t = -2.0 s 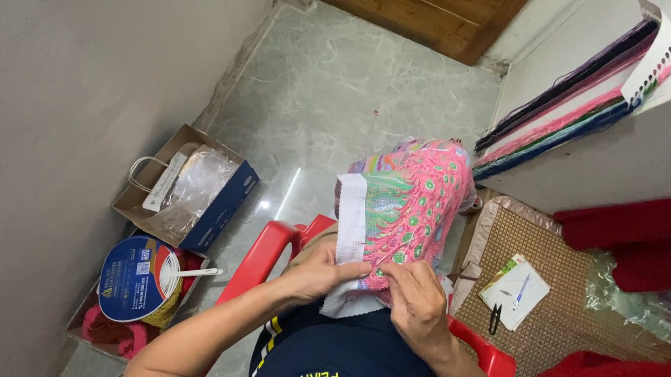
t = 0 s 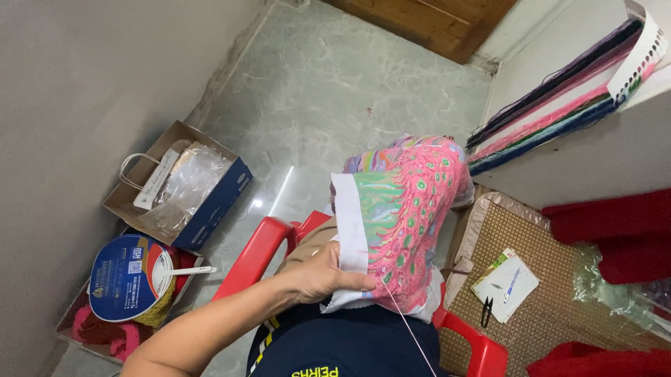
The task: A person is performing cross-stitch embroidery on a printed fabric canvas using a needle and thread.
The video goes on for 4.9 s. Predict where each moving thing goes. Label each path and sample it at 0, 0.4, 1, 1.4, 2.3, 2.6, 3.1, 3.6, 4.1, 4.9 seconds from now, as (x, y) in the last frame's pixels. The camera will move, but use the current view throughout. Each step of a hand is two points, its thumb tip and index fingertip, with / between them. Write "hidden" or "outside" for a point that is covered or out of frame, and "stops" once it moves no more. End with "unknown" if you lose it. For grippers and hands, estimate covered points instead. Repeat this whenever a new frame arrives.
needle with pink thread: hidden (423, 334) (383, 281) (384, 281) (381, 278) (379, 278) (377, 286) (436, 252) (417, 271) (382, 284)

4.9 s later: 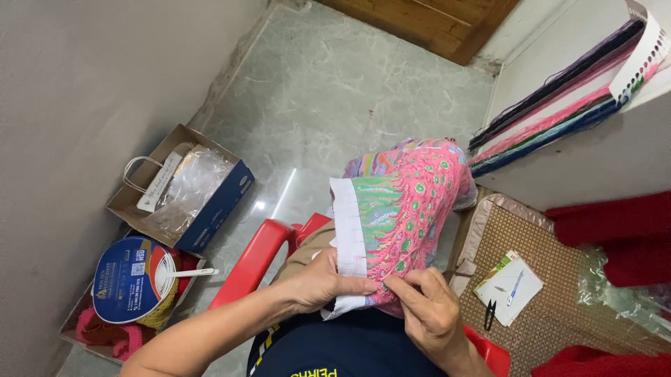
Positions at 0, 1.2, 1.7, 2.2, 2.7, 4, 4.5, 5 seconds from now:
left hand: (377, 289)/(385, 267) (376, 279)/(385, 266) (376, 280)/(382, 268) (381, 291)/(391, 271) (382, 301)/(390, 275) (377, 296)/(385, 271) (376, 297)/(383, 274) (379, 298)/(373, 291)

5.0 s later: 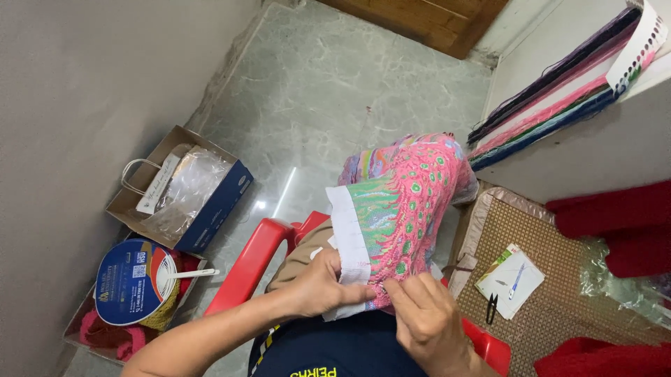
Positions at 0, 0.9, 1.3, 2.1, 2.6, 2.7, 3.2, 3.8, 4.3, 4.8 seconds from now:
needle with pink thread: (384, 285) (381, 280) (379, 279) (389, 302) (439, 219) (427, 253) (382, 281) stops
left hand: (376, 295)/(371, 288) (374, 280)/(386, 267) (374, 279)/(386, 265) (375, 299)/(386, 275) (370, 292)/(378, 272) (370, 294)/(380, 270) (373, 290)/(381, 268) (376, 290)/(377, 280) (372, 278)/(382, 271) (374, 279)/(385, 268)
right hand: (399, 292)/(386, 279) (389, 281)/(382, 278) (387, 280)/(382, 277) (427, 297)/(419, 281) (475, 239)/(471, 236) (438, 268)/(429, 265) (396, 286)/(387, 274) (390, 288)/(384, 278) (391, 282)/(383, 277) (386, 279)/(381, 277)

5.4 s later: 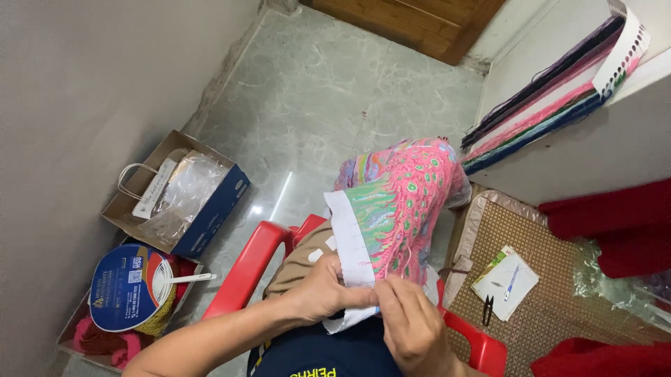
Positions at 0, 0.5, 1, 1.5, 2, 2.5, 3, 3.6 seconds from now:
needle with pink thread: (381, 283) (420, 339) (407, 304) (384, 288) stops
left hand: (380, 297)/(384, 283) (375, 298)/(380, 282) (371, 300)/(378, 281) (370, 301)/(373, 287) (370, 301)/(376, 284) (370, 301)/(376, 283) (374, 300)/(369, 296) (369, 291)/(377, 280)
right hand: (385, 301)/(379, 284) (379, 324)/(378, 328) (419, 319)/(413, 305) (399, 293)/(388, 281) (398, 292)/(387, 281) (398, 292)/(387, 281) (391, 297)/(384, 282) (389, 286)/(384, 279)

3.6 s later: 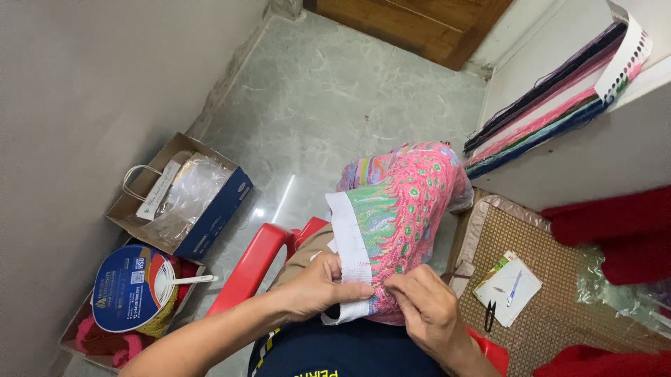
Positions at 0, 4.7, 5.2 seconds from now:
left hand: (372, 293)/(380, 282) (369, 272)/(376, 266) (371, 274)/(373, 273)

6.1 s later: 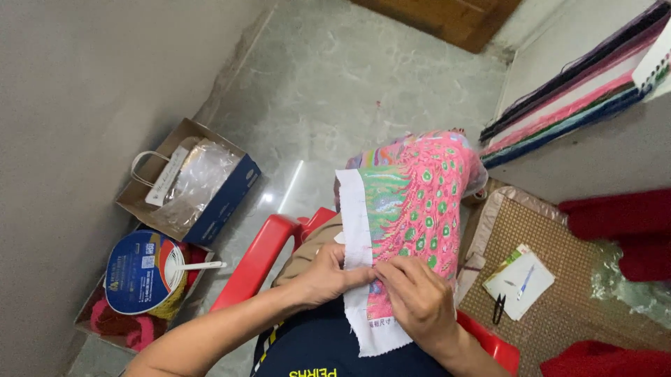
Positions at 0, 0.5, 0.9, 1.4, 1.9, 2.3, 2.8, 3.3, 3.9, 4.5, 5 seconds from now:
needle with pink thread: (375, 269) (400, 253) (409, 253) (420, 245) (449, 260) (467, 240) (385, 272) stops
right hand: (386, 271)/(379, 264) (412, 253)/(401, 254) (429, 247)/(426, 253) (429, 255)/(425, 237) (484, 247)/(483, 244) (503, 241)/(507, 235) (399, 278)/(391, 268) (401, 276)/(387, 266) (401, 280)/(386, 267) (397, 271)/(385, 263) (392, 271)/(383, 264)

